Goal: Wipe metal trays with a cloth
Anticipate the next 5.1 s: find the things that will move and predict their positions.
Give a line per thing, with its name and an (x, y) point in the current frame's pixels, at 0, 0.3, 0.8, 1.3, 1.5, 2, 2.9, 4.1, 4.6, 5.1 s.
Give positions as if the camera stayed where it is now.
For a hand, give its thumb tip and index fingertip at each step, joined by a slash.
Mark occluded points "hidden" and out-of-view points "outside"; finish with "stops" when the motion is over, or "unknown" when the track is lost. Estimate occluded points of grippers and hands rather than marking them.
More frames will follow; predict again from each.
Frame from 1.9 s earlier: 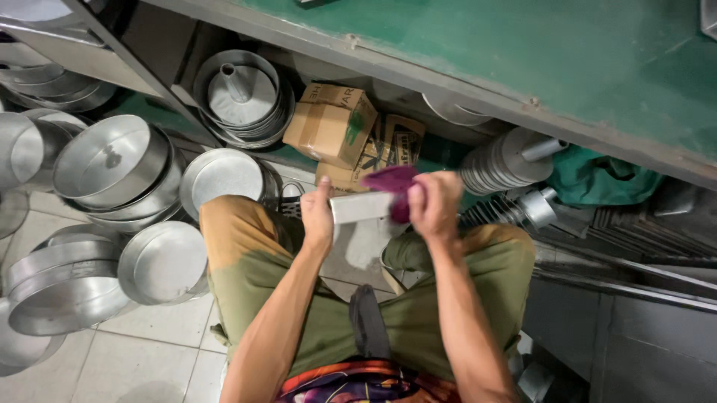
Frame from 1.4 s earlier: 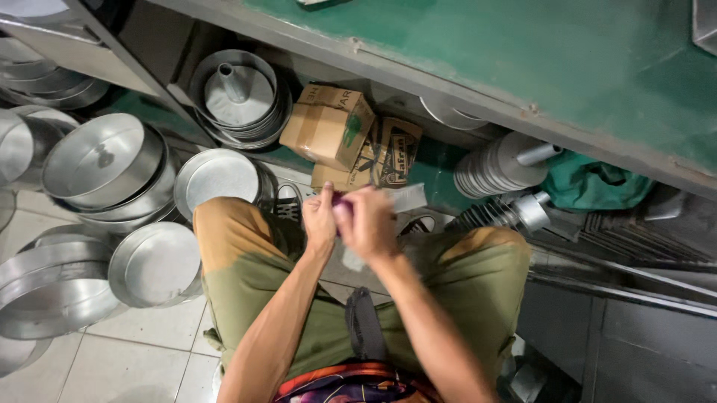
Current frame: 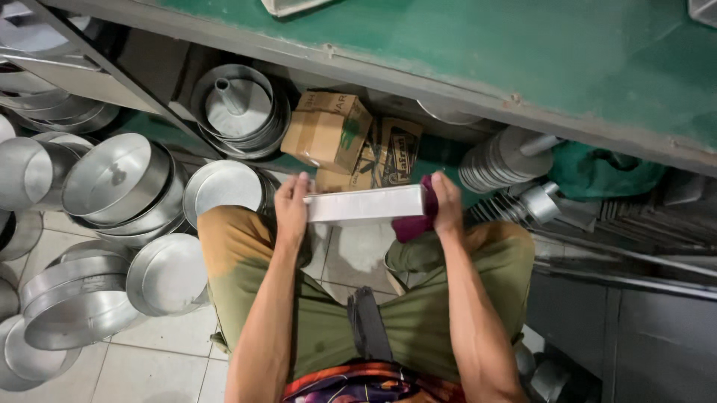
square metal tray with blue interior: (365, 204) (378, 199) (362, 203) (363, 167) (364, 170) (361, 186) (346, 164) (362, 166) (374, 161) (368, 163)
maroon cloth: (418, 217) (397, 206) (387, 197) (450, 170) (387, 153) (368, 115) (410, 197) (414, 223) (423, 195) (401, 164)
left hand: (307, 177)/(312, 191) (361, 203)/(358, 218) (310, 183)/(313, 210) (282, 185)/(311, 179) (298, 195)/(314, 193) (293, 198)/(304, 199) (255, 191)/(286, 177) (278, 189)/(305, 181) (315, 168)/(313, 161) (314, 173)/(315, 156)
right hand: (433, 177)/(426, 194) (396, 183)/(401, 186) (395, 175)/(395, 170) (472, 162)/(465, 152) (352, 196)/(354, 166) (355, 149)/(356, 127) (430, 165)/(423, 171) (393, 200)/(397, 179) (389, 222)/(383, 218) (412, 170)/(425, 141)

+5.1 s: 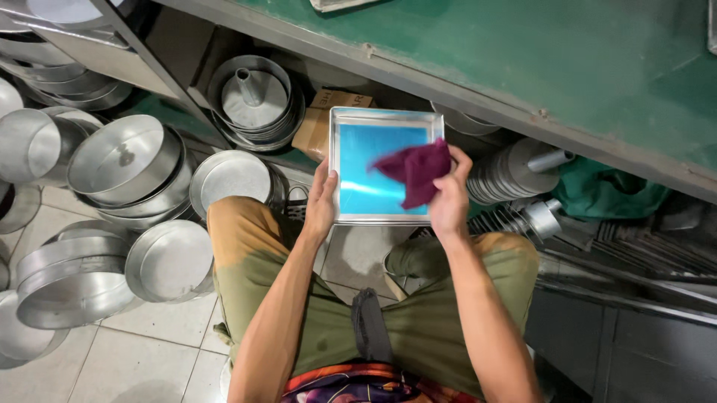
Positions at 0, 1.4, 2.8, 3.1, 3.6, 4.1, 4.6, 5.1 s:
square metal tray with blue interior: (385, 166) (414, 184) (396, 172) (392, 171) (401, 167) (393, 159) (394, 165) (398, 166)
maroon cloth: (418, 170) (368, 144) (427, 150) (402, 135) (356, 178) (347, 191) (351, 182) (348, 211)
left hand: (331, 172)/(332, 155) (352, 182)/(352, 164) (352, 176)/(348, 152) (349, 175)/(344, 151) (344, 174)/(347, 156) (331, 165)/(336, 145) (339, 168)/(342, 148) (348, 177)/(338, 146)
right hand: (429, 177)/(444, 149) (367, 157)/(371, 125) (424, 147)/(443, 134) (400, 145)/(403, 118) (356, 184)/(352, 158) (349, 190)/(340, 170) (351, 188)/(347, 161) (364, 223)/(344, 224)

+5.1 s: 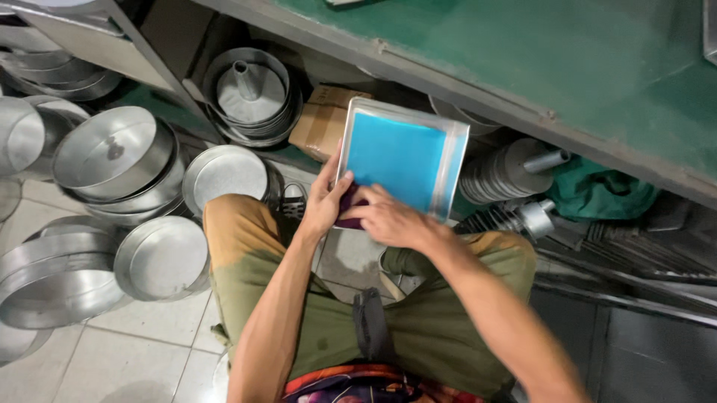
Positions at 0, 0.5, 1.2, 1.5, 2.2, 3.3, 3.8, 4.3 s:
square metal tray with blue interior: (401, 163) (398, 165) (406, 169) (380, 153) (371, 157) (378, 175) (396, 182) (384, 178)
maroon cloth: (350, 208) (367, 201) (375, 203) (388, 199) (348, 201) (337, 217) (369, 230) (355, 222)
left hand: (350, 173)/(341, 142) (346, 169)/(336, 141) (349, 173)/(342, 145) (337, 166)/(327, 134) (324, 171)/(314, 157) (316, 151)/(314, 129) (334, 161)/(333, 136) (329, 164)/(327, 137)
right hand: (366, 221)/(345, 222) (362, 235)/(341, 216) (348, 254)/(341, 220) (373, 239)/(366, 217) (349, 229)/(337, 205) (347, 230)/(323, 210) (387, 239)/(362, 241) (340, 273)/(335, 236)

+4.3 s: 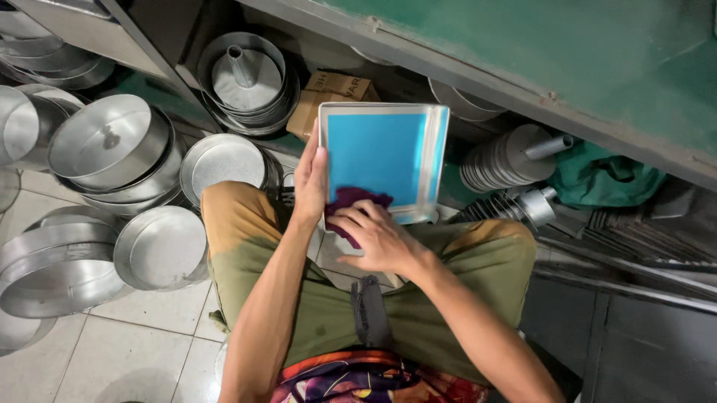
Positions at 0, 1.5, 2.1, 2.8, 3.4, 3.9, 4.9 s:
square metal tray with blue interior: (382, 163) (354, 153) (366, 158) (387, 152) (392, 192) (380, 175) (394, 186)
maroon cloth: (353, 208) (383, 188) (383, 195) (363, 197) (339, 187) (336, 196) (369, 151)
left hand: (326, 149)/(324, 121) (302, 140)/(294, 116) (313, 147)/(308, 123) (316, 161)/(316, 143) (319, 151)/(332, 140) (303, 139)/(316, 126) (325, 146)/(337, 138)
right hand: (337, 260)/(333, 223) (376, 226)/(369, 206) (373, 225)/(364, 214) (361, 213)/(354, 195) (343, 189)/(326, 155) (338, 218)/(317, 181) (366, 156)/(397, 125)

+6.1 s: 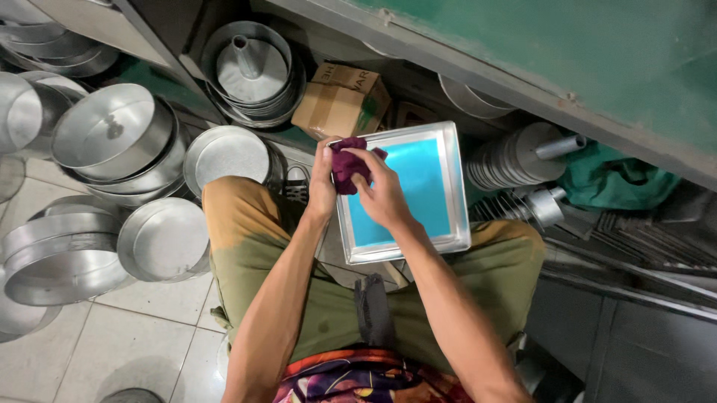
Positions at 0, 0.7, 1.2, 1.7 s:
square metal tray with blue interior: (401, 191) (390, 174) (376, 175) (388, 165)
maroon cloth: (351, 163) (352, 201) (343, 226) (383, 217)
left hand: (325, 147)/(341, 137) (311, 142)/(324, 130) (303, 131)/(315, 119) (308, 133)/(322, 120)
right hand: (355, 176)/(345, 148) (355, 213)/(334, 187) (361, 224)/(328, 216) (383, 224)/(398, 216)

